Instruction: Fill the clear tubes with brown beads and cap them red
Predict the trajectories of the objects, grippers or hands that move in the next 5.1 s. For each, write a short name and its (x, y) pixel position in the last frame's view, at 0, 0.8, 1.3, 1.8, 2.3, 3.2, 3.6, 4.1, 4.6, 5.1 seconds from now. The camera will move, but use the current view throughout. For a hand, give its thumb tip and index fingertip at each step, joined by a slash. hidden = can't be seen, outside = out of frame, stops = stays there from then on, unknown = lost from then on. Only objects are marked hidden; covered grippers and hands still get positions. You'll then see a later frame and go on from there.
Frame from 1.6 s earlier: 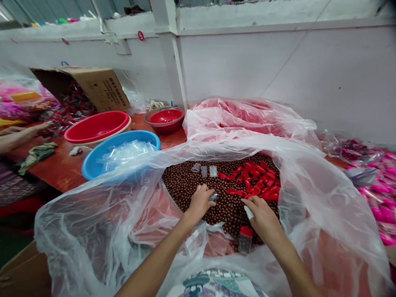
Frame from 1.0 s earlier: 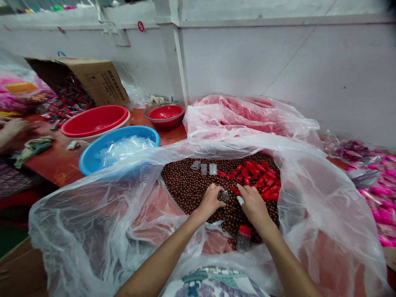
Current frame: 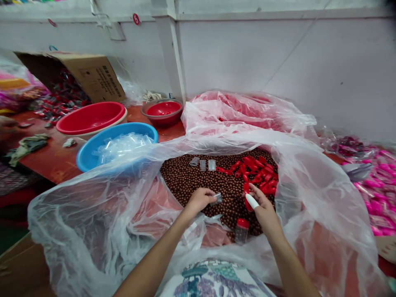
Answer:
clear plastic tube: (217, 199) (232, 197) (226, 198) (228, 208) (227, 209) (222, 216) (217, 211) (215, 207) (222, 215) (220, 222)
red plastic cap: (248, 203) (247, 212) (247, 203) (234, 199) (233, 201) (223, 205) (218, 200) (216, 195) (224, 202) (223, 209)
left hand: (217, 199)/(217, 196) (232, 201)/(232, 197) (226, 203)/(226, 195) (230, 215)/(229, 204) (231, 217)/(229, 206) (221, 198)/(231, 200) (215, 194)/(225, 193) (211, 189)/(224, 189) (218, 194)/(231, 207) (222, 202)/(231, 206)
right hand: (247, 196)/(249, 184) (254, 219)/(248, 211) (253, 211)/(249, 197) (240, 206)/(234, 194) (240, 214)/(232, 197) (225, 227)/(223, 201) (236, 207)/(231, 200) (236, 209)/(228, 199) (219, 229)/(225, 195) (223, 229)/(221, 205)

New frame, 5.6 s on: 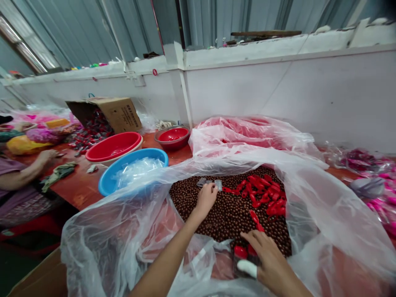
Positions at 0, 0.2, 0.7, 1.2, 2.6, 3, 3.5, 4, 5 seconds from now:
clear plastic tube: (218, 185) (220, 183) (227, 215) (241, 213) (235, 226) (235, 229) (238, 231) (236, 236) (229, 249)
red plastic cap: (255, 219) (255, 219) (258, 217) (259, 220) (247, 210) (233, 217) (234, 215) (233, 221) (230, 234)
left hand: (219, 188)/(219, 187) (224, 186)/(222, 179) (227, 219)/(227, 214) (241, 218)/(239, 210) (235, 233)/(234, 222) (237, 235)/(238, 224) (241, 238)/(240, 225) (231, 224)/(238, 226) (229, 226)/(223, 213)
right hand: (245, 262)/(241, 236) (255, 247)/(247, 240) (266, 244)/(257, 238) (271, 242)/(265, 230) (251, 225)/(247, 215) (248, 232)/(238, 219) (249, 229)/(240, 217) (236, 246)/(236, 221) (235, 257)/(232, 226)

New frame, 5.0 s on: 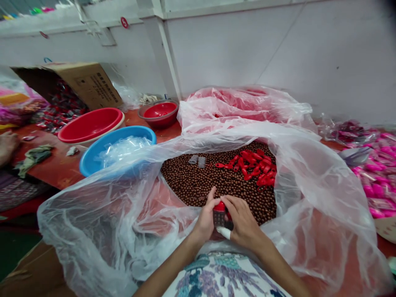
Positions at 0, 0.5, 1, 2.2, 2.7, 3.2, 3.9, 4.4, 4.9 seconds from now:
clear plastic tube: (219, 219) (222, 218) (222, 222) (225, 231) (219, 216) (221, 222) (221, 222) (213, 213) (215, 210)
red plastic cap: (220, 206) (224, 206) (224, 210) (237, 214) (232, 195) hidden hidden hidden hidden
red plastic cap: (222, 166) (222, 166) (222, 166) (222, 166) (222, 166) (222, 166) (222, 166) (220, 166) (217, 200)
left hand: (219, 198)/(214, 187) (221, 200)/(228, 198) (219, 204)/(221, 189) (223, 209)/(233, 211) (214, 199)/(226, 200) (216, 208)/(226, 206) (219, 209)/(228, 207) (206, 195)/(215, 190) (203, 193)/(212, 184)
right hand: (225, 224)/(222, 199) (226, 224)/(225, 201) (224, 232)/(225, 202) (226, 226)/(224, 212) (233, 195)/(226, 192) unknown

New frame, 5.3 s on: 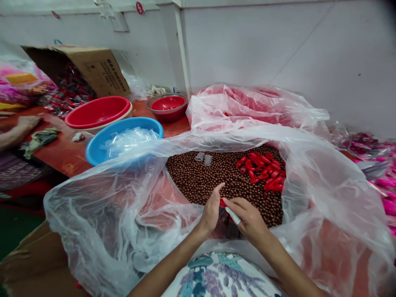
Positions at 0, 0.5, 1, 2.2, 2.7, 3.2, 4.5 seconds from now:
clear plastic tube: (222, 214) (222, 213) (226, 216) (243, 234) stops
red plastic cap: (223, 203) (226, 204) (228, 205) (243, 222) stops
clear plastic tube: (208, 160) (208, 160) (208, 160) (209, 157) (221, 183) (233, 178) (230, 194)
red plastic cap: hidden hidden hidden hidden (245, 166) hidden (246, 192)
left hand: (216, 193)/(223, 184) (223, 194)/(226, 185) (224, 197)/(229, 187) (212, 160)/(210, 153) (222, 187)/(221, 183) (238, 182)/(236, 179) (231, 201)/(231, 191)
right hand: (234, 212)/(222, 200) (235, 205)/(231, 197) (227, 219)/(227, 199) (251, 205)/(243, 194) (245, 171)/(242, 164) unknown

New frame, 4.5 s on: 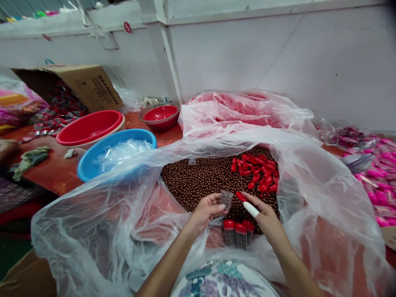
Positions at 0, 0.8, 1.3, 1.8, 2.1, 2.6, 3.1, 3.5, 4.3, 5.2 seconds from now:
clear plastic tube: (226, 200) (232, 211) (231, 211) (230, 212) (231, 216) (229, 220) (224, 221) (227, 227) (228, 231) (230, 233)
red plastic cap: (241, 196) (236, 201) (235, 204) (235, 204) (235, 208) (230, 208) (225, 210) (229, 215) (228, 220) (229, 222)
left hand: (226, 207)/(226, 197) (232, 218)/(234, 207) (231, 217)/(232, 205) (231, 218)/(232, 207) (230, 220)/(231, 208) (226, 206)/(234, 205) (220, 204)/(229, 200) (218, 204)/(230, 201) (225, 213)/(231, 203) (227, 211)/(233, 205)
right hand: (246, 204)/(242, 193) (242, 206)/(245, 203) (243, 212)/(238, 206) (245, 216)/(236, 203) (244, 220)/(237, 208) (230, 228)/(232, 207) (242, 220)/(241, 215) (229, 233)/(234, 204) (236, 234)/(228, 217) (234, 230)/(226, 215)

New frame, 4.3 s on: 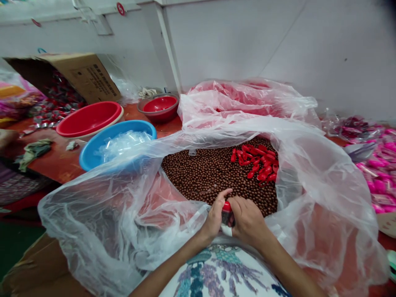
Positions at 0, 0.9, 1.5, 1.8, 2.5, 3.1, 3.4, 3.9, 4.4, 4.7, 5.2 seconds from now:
clear plastic tube: (226, 217) (228, 219) (250, 226) stops
red plastic cap: (226, 206) (227, 209) (250, 216) stops
clear plastic tube: (192, 152) (192, 152) (189, 151) (193, 154) (200, 184) (206, 186) (216, 177) (219, 174) (218, 179) (224, 186) (230, 197)
red plastic cap: hidden hidden hidden hidden (252, 177) (251, 189) (251, 191) (251, 192) (248, 190) (242, 181) (233, 184)
left hand: (223, 200)/(229, 191) (225, 198)/(232, 193) (189, 155)/(195, 152) (194, 159)/(198, 152) (206, 180)/(206, 174) (209, 186)/(205, 178) (219, 179)/(213, 175) (221, 181)/(215, 173) (219, 185)/(214, 176) (224, 192)/(223, 183) (231, 203)/(230, 192)
right hand: (234, 219)/(226, 204) (232, 216)/(225, 202) (250, 202)/(242, 192) (245, 165)/(239, 157) (256, 187)/(256, 174) (252, 198)/(251, 185) (249, 199)/(247, 193) (247, 199)/(246, 192) (246, 199)/(246, 189) (242, 190)/(240, 180) (241, 192)/(238, 183)

